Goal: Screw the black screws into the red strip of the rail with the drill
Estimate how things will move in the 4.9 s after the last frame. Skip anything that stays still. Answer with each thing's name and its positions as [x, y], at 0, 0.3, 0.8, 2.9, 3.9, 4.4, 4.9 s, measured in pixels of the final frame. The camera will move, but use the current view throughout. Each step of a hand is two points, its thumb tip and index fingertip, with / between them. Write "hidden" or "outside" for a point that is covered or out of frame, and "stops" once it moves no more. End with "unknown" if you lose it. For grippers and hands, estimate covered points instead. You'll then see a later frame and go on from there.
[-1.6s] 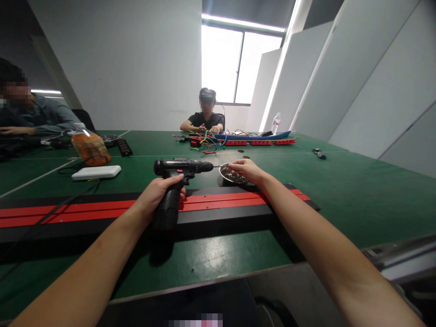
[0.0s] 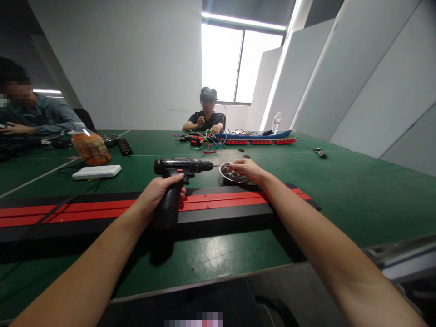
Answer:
black cordless drill: [174, 177] [174, 176] [175, 176] [134, 150] [199, 134] [195, 132] [185, 155]
small black screw: [225, 164] [226, 164] [226, 165] [204, 192] [206, 195] [205, 195] hidden
left hand: [184, 177]/[185, 185] [184, 178]/[185, 185] [184, 178]/[185, 185] [147, 166]/[130, 162] [191, 142]/[184, 128] [197, 151]/[181, 130] unknown
right hand: [228, 166]/[228, 168] [228, 166]/[228, 168] [228, 166]/[228, 168] [237, 174]/[235, 176] [236, 174]/[235, 176] [238, 174]/[236, 176] [234, 181]/[235, 182]

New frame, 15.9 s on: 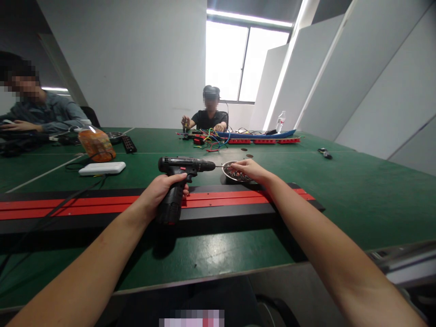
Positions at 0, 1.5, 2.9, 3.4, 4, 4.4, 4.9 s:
right hand: [230, 166]/[229, 171] [231, 176]/[233, 177] [230, 170]/[231, 169] stops

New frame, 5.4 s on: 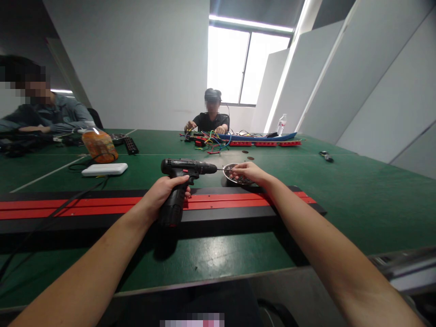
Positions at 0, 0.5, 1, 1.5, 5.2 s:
black cordless drill: [181, 176] [181, 176] [180, 176] [181, 177] [202, 135]
small black screw: [230, 169] [230, 169] [230, 169] [230, 169] [211, 196]
left hand: [190, 179]/[190, 186] [190, 179]/[190, 186] [190, 179]/[190, 186] [190, 179]/[190, 185] [215, 150]/[192, 127]

